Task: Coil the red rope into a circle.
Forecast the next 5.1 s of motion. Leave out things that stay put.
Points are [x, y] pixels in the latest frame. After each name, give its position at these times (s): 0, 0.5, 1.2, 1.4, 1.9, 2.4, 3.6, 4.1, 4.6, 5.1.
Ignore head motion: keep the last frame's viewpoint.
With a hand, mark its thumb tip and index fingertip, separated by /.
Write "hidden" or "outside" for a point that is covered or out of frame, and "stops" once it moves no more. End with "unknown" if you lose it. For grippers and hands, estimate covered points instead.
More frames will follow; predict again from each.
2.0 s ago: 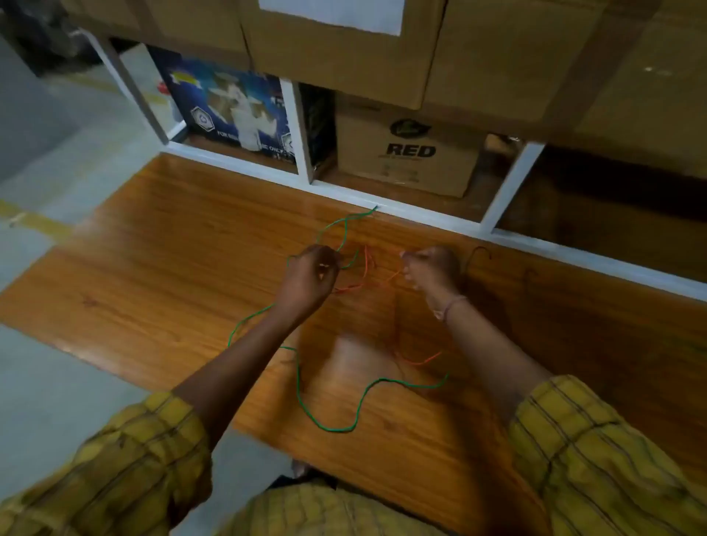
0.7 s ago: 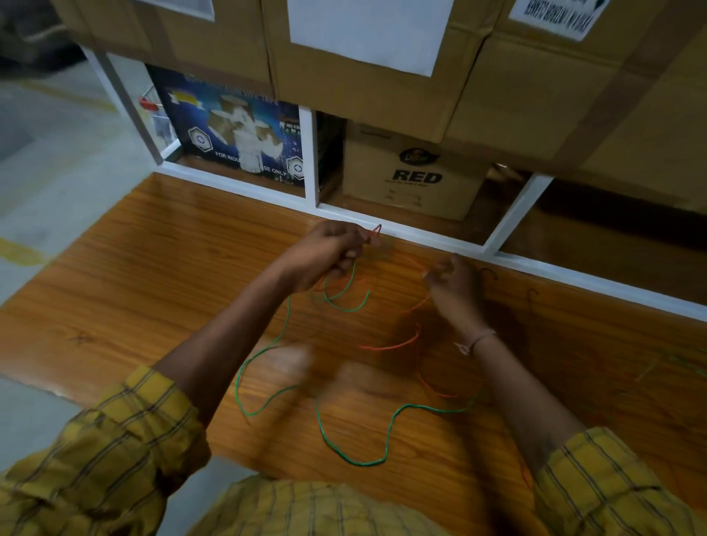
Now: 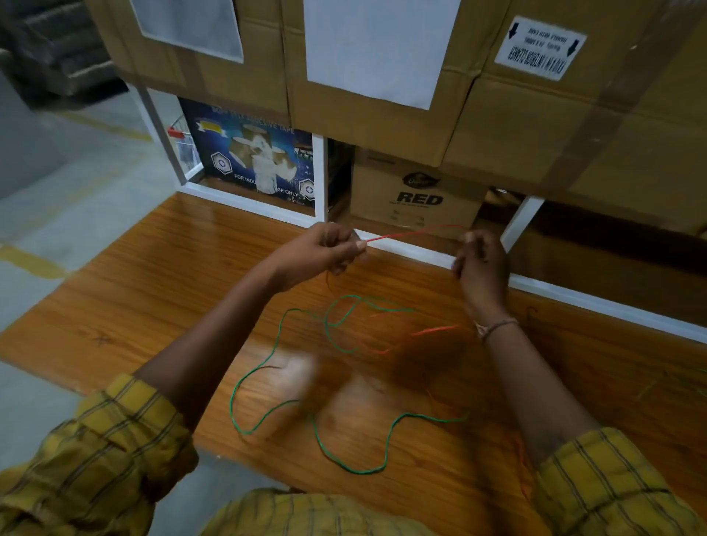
red rope: [414, 232] [403, 217] [398, 328] [404, 312] [426, 313] [386, 307] [378, 312] [343, 288] [369, 314] [375, 328]
left hand: [360, 245]/[361, 260] [346, 205]/[361, 208] [380, 277]/[391, 263] [377, 307]/[390, 291] [396, 328]/[431, 321] [352, 267]/[373, 241] [367, 318]/[404, 305] [328, 254]/[346, 237] [367, 303]/[374, 282] [375, 313]/[409, 311]
right hand: [473, 234]/[460, 241] [417, 280]/[411, 288] [403, 331]/[406, 333] [428, 308]/[430, 317] [454, 273]/[449, 286] [402, 348]/[397, 370] [424, 280]/[421, 292] [383, 360]/[375, 371] [411, 354]/[406, 359] [416, 280]/[421, 284]

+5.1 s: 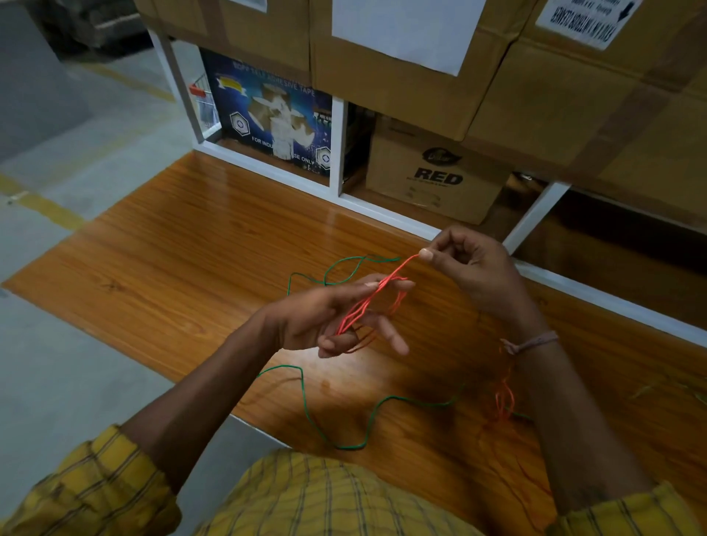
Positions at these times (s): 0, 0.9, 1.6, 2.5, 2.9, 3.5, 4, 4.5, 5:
red rope: [376, 298] [353, 266] [385, 298] [348, 245] [348, 243] [382, 310] [374, 283] [360, 235] [369, 244]
left hand: [377, 283]/[413, 284] [359, 239]/[361, 214] [390, 299]/[412, 296] [335, 215]/[350, 201] [347, 223]/[344, 194] [382, 309]/[396, 321] [361, 259]/[406, 265] [347, 205]/[366, 193] [397, 265]/[395, 237]
right hand: [423, 254]/[428, 259] [390, 341]/[386, 348] [418, 266]/[423, 265] [396, 340]/[380, 315] [403, 362]/[382, 350] [438, 292]/[431, 293] [428, 309]/[424, 304] [418, 315]/[406, 301] [429, 289]/[415, 295]

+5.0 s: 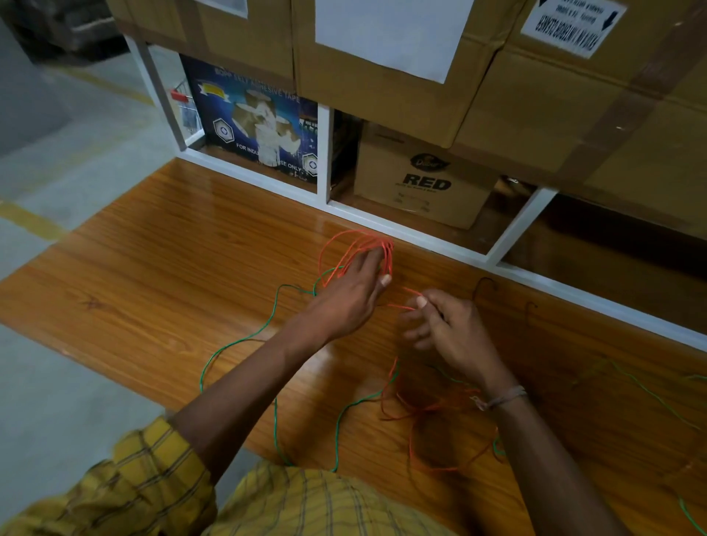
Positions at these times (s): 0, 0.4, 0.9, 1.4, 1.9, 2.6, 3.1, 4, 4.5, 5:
red rope: [359, 254] [367, 271] [385, 326] [388, 308] [369, 283] [356, 267] [386, 279] [334, 225] [377, 317] [360, 249]
left hand: [388, 276]/[385, 247] [383, 287]/[388, 273] [382, 305]/[381, 333] [371, 264]/[379, 294] [352, 240]/[361, 270] [329, 223]/[342, 251] [365, 233]/[375, 260] [365, 250]/[365, 227] [381, 304]/[392, 333] [344, 220]/[390, 222]
right hand: [421, 299]/[407, 306] [443, 284]/[427, 292] [433, 266]/[418, 274] [440, 285]/[427, 300] [442, 287]/[431, 304] [455, 317]/[454, 339] [445, 272]/[432, 269] [402, 370]/[393, 373] [435, 295]/[425, 304] [407, 326]/[412, 337]

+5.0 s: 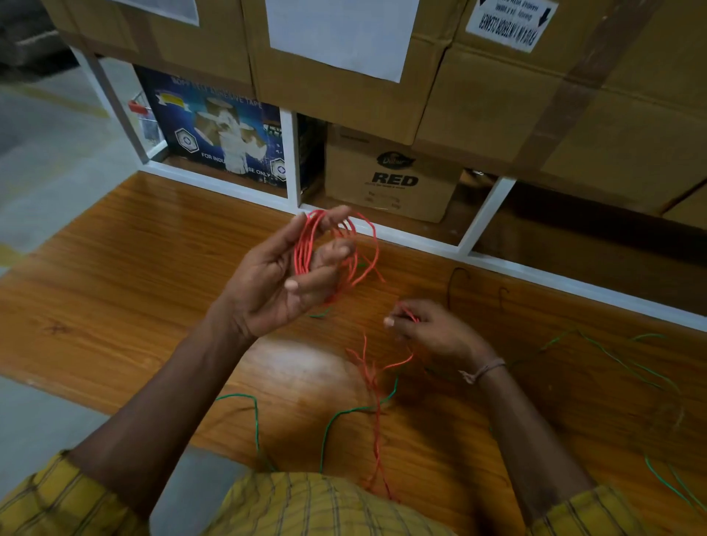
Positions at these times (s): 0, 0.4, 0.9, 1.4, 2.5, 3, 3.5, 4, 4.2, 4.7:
red rope: [331, 249] [303, 232] [341, 286] [358, 318] [354, 244] [353, 249] [372, 277] [379, 284] [352, 265] [271, 254]
left hand: [311, 221]/[356, 220] [296, 202]/[309, 187] [358, 299]/[354, 312] [361, 289]/[352, 333] [318, 200]/[318, 231] [314, 205]/[319, 234] [317, 230]/[328, 261] [319, 236]/[335, 272] [299, 221]/[311, 255] [224, 213]/[228, 238]
right hand: [385, 321]/[391, 332] [377, 353]/[379, 358] [404, 326]/[394, 330] [406, 316]/[405, 310] [414, 344]/[425, 342] [438, 334]/[454, 338] [541, 302]/[561, 307] [570, 246]/[577, 248] [524, 258]/[531, 262] [460, 311]/[472, 321]

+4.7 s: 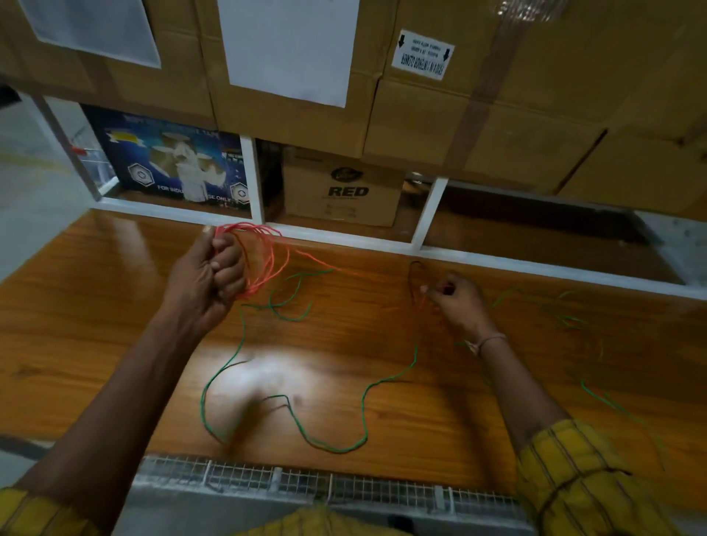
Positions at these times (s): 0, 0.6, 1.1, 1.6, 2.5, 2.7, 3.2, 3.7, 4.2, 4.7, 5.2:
red rope: [256, 256] [285, 287] [331, 264] [300, 232] [345, 309] [332, 282] [282, 220] [298, 223] [329, 263] [284, 221] [326, 289]
left hand: [212, 222]/[221, 242] [245, 264]/[255, 278] [293, 230]/[304, 249] [289, 198]/[310, 202] [344, 270]/[369, 309] [312, 234]/[350, 264] [249, 180]/[289, 198] [260, 182]/[299, 197] [296, 224]/[330, 240] [301, 212]/[308, 208] [340, 292]/[338, 314]
right hand: [422, 287]/[433, 295] [436, 290]/[446, 294] [397, 260]/[385, 267] [357, 324]/[347, 306] [381, 283]/[383, 279] [386, 292]/[389, 290] [393, 294]/[392, 294] [397, 288]/[396, 295] [380, 286]/[365, 270] [352, 325]/[336, 310] [395, 275]/[390, 269]

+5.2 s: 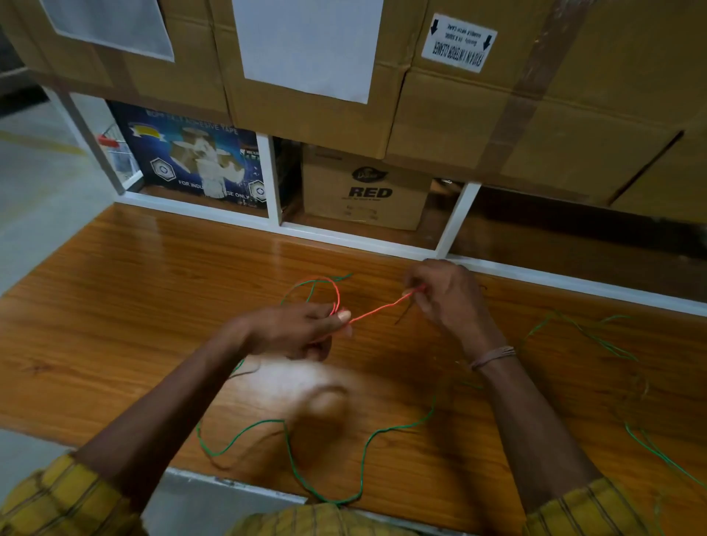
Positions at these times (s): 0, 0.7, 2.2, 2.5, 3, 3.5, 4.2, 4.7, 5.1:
red rope: [335, 306] [325, 302] [287, 251] [321, 276] [313, 301] [317, 330] [337, 317] [326, 281] [275, 229]
left hand: [349, 313]/[347, 334] [302, 269]/[329, 291] [323, 257]/[309, 229] [346, 298]/[338, 283] [332, 325]/[319, 325] [299, 314]/[315, 338] [314, 283]/[333, 310] [296, 244]/[343, 262] [282, 213]/[293, 198]
right hand: [413, 293]/[407, 287] [406, 307]/[401, 292] [372, 342]/[376, 334] [394, 312]/[390, 311] [400, 301]/[393, 291] [435, 288]/[424, 283] [421, 300]/[404, 289] [367, 292]/[360, 312] [342, 336]/[333, 329]

